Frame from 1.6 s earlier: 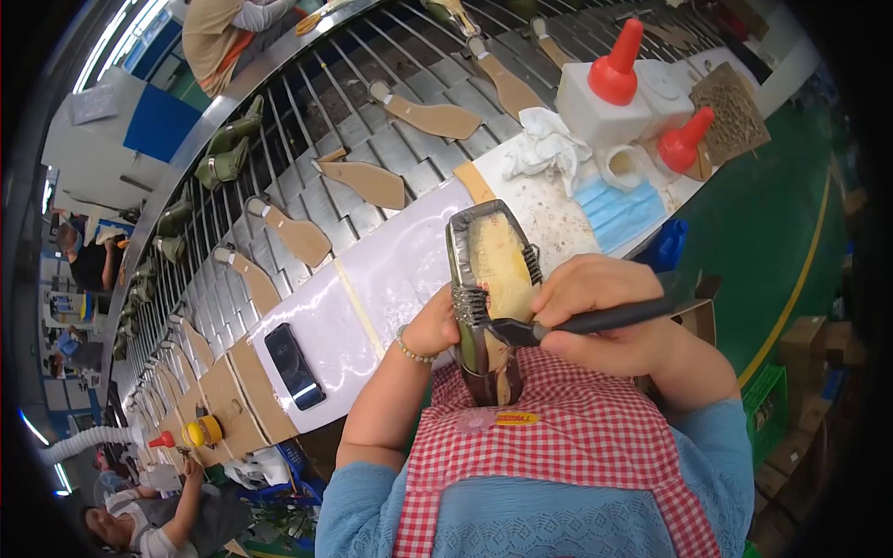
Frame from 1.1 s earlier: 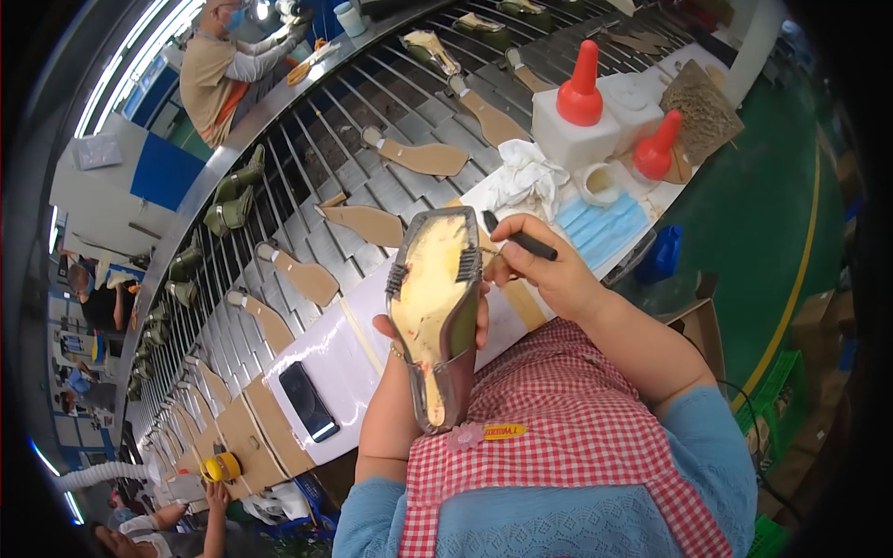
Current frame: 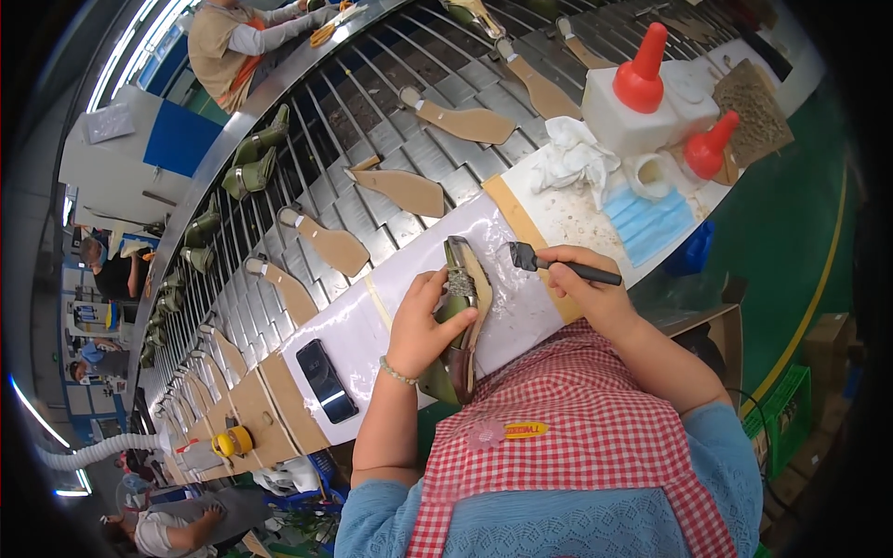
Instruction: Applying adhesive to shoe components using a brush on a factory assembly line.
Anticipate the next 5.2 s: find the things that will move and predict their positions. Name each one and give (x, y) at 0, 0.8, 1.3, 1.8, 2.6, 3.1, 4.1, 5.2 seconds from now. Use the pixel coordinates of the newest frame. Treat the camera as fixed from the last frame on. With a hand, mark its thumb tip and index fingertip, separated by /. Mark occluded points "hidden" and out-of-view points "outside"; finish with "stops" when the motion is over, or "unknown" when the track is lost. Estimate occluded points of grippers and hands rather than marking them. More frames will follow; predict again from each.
black-handled glue brush: (565, 265) (506, 263) (512, 263) (524, 273) (506, 310) (500, 314) (508, 309) (659, 190)
green and silver shoe on a last: (458, 321) (452, 328) (447, 330) (445, 330) (444, 333) (440, 338) (435, 342) (438, 322)
left hand: (472, 312)/(447, 266) (446, 278)/(447, 275) (443, 280)/(443, 277) (439, 289)/(435, 278) (428, 307)/(439, 290) (425, 310)/(433, 292) (452, 371)/(426, 314) (379, 324)/(462, 292)
right hand: (556, 268)/(542, 252) (502, 259)/(498, 255) (507, 262)/(504, 256) (519, 273)/(518, 266) (501, 319)/(499, 301) (494, 323)/(492, 307) (503, 318)/(502, 303) (653, 200)/(658, 188)

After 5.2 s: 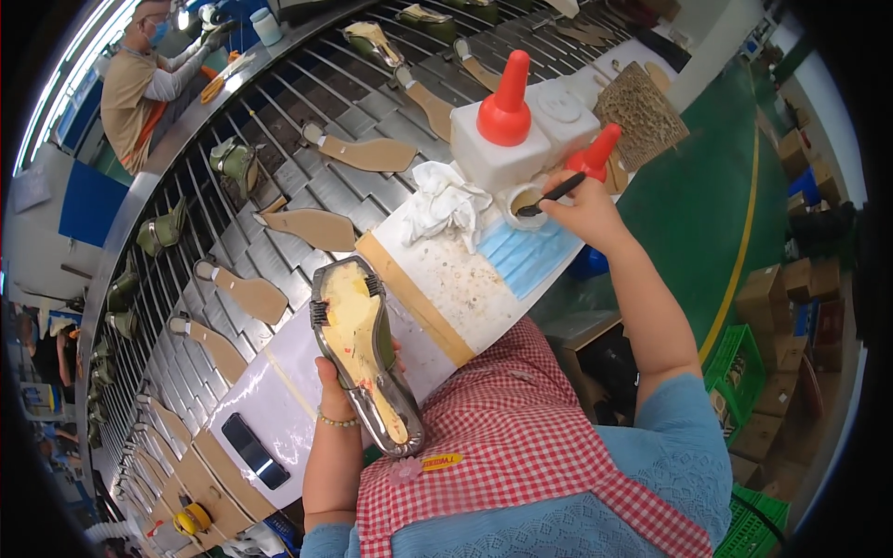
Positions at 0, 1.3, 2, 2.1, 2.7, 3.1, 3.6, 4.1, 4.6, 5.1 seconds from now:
black-handled glue brush: (551, 194) (491, 399) (490, 427) (488, 421) (444, 373) (430, 367) (429, 392) (464, 337) (490, 257) (478, 229)
green and silver shoe on a last: (363, 352) (422, 353) (415, 361) (407, 362) (365, 419) (364, 423) (360, 424) (286, 322) (287, 73) (323, 78)
left hand: (308, 362)/(380, 321) (375, 358)/(423, 325) (364, 364)/(413, 331) (356, 364)/(408, 331) (386, 446)/(358, 398) (407, 452)/(333, 405) (411, 453)/(329, 408) (238, 339)/(252, 296) (289, 75)/(282, 65) (280, 115)/(265, 100)
right hand: (547, 204)/(550, 192) (479, 423)/(474, 406) (479, 443)/(477, 426) (480, 440)/(477, 422) (432, 386)/(426, 367) (416, 378)/(416, 367) (416, 406)/(412, 394) (458, 345)/(457, 330) (482, 273)/(478, 261) (472, 239)/(473, 234)

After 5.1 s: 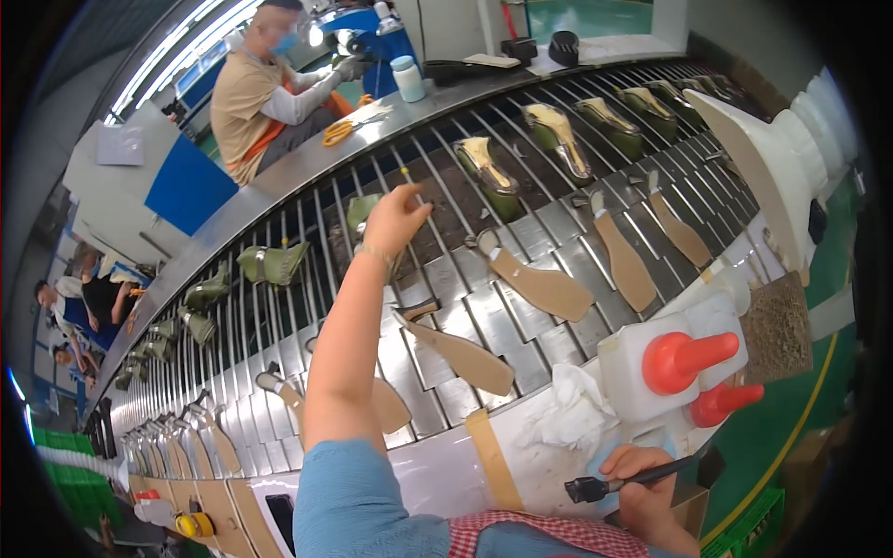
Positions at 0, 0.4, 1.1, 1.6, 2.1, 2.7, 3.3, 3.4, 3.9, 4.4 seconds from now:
black-handled glue brush: (628, 480) (620, 494) (671, 441) (655, 438) (670, 428) outside outside outside outside outside
green and silver shoe on a last: (363, 215) (359, 217) (377, 489) (374, 483) (399, 541) (455, 552) (455, 556) (455, 556) (394, 520) outside
left hand: (431, 212)/(414, 183) (345, 236)/(330, 213) (342, 462)/(351, 451) (383, 521)/(381, 490) outside/(377, 526) outside/(429, 529) outside/(429, 542) outside/(427, 545) outside/(395, 522) outside
right hand: (622, 494)/(620, 476) (619, 502)/(618, 484) (661, 451)/(674, 437) (649, 448)/(657, 436) (680, 421)/(668, 425) outside outside outside outside outside

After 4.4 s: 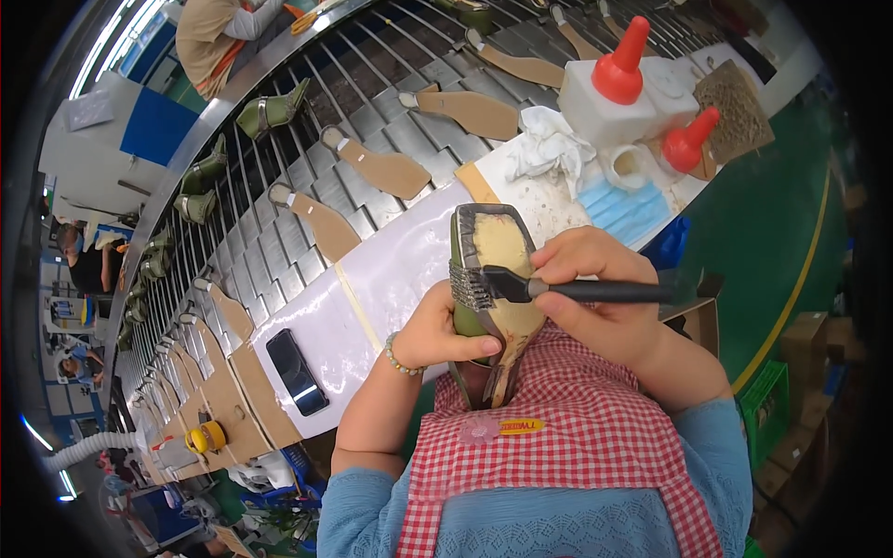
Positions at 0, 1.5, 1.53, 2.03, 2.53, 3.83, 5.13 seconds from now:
black-handled glue brush: (575, 290) (660, 169) (663, 169) (656, 171) (577, 348) (566, 292) (516, 292)
green and silver shoe on a last: (494, 300) (446, 311) (446, 310) (437, 296) (479, 306) (413, 341) (368, 330)
left hand: (497, 344)/(509, 294) (432, 332)/(446, 286) (432, 332)/(445, 286) (401, 284)/(431, 262) (459, 279)/(479, 262) (462, 363)/(428, 304) (397, 349)/(377, 301)
right hand: (544, 299)/(554, 278) (647, 177)/(654, 168) (650, 174)/(656, 167) (677, 168)/(667, 173) (561, 371)/(560, 351) (557, 296)/(558, 275) (492, 308)/(494, 289)

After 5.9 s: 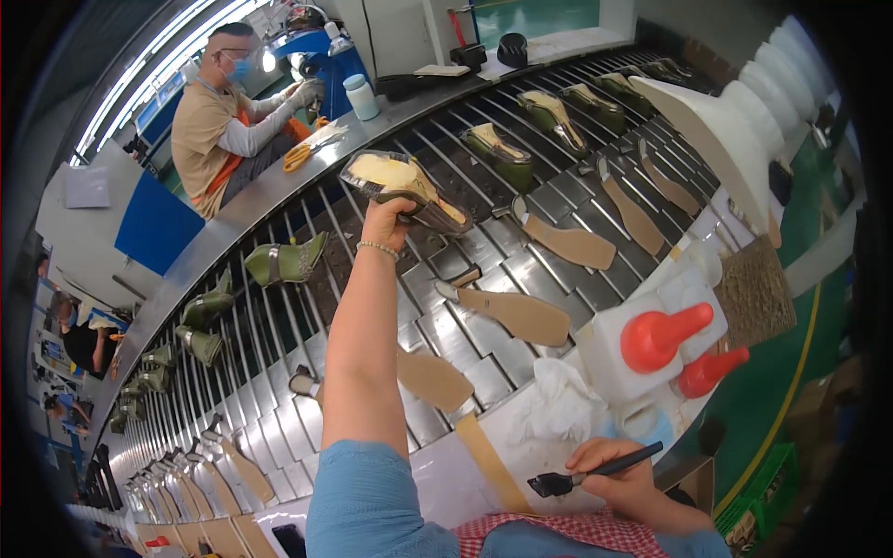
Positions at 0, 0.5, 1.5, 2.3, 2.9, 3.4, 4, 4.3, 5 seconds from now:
black-handled glue brush: (594, 472) (577, 454) (684, 432) (656, 411) (668, 435) outside outside outside outside
green and silver shoe on a last: (405, 190) (435, 193) stops
green and silver shoe on a last: (285, 261) (276, 259) (261, 437) (393, 537) (466, 555) (478, 557) outside (398, 547) outside
left hand: (411, 201)/(403, 176) (308, 240)/(307, 216) (218, 453)/(235, 413) (442, 534)/(396, 506) (470, 543)/(435, 531) (485, 553)/(455, 541) (483, 551)/(451, 541) outside/(414, 507) outside/(479, 550)
right hand: (583, 484)/(581, 470) (566, 466)/(566, 450) (670, 438)/(682, 428) (642, 425)/(650, 411) (694, 431)/(681, 430) outside outside outside outside

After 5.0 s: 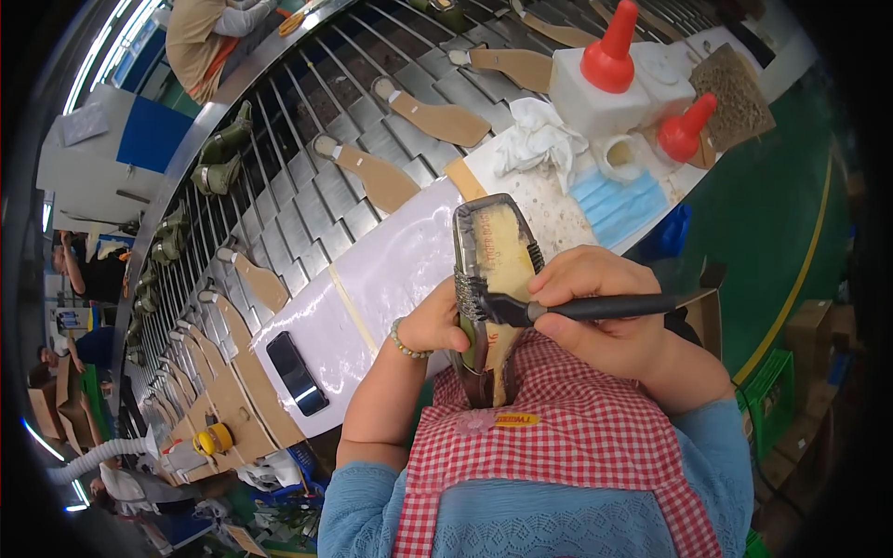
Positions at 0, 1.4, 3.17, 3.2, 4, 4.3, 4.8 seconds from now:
black-handled glue brush: (576, 308) (665, 166) (578, 333) (578, 324) (507, 292) (502, 313) (515, 284)
green and silver shoe on a last: (494, 296) (432, 293) (434, 294) (419, 290) (423, 357) (422, 358) (359, 318)
left hand: (458, 345)/(510, 275) (378, 312)/(440, 269) (399, 289)/(453, 263) (393, 303)/(432, 257) (447, 350)/(398, 342) (450, 352)/(396, 342) (373, 337)/(355, 289)
right hand: (547, 322)/(554, 296) (660, 165)/(661, 158) (556, 367)/(556, 336) (567, 347)/(567, 314) (488, 304)/(492, 293) (482, 317)/(488, 305) (510, 293)/(509, 276)

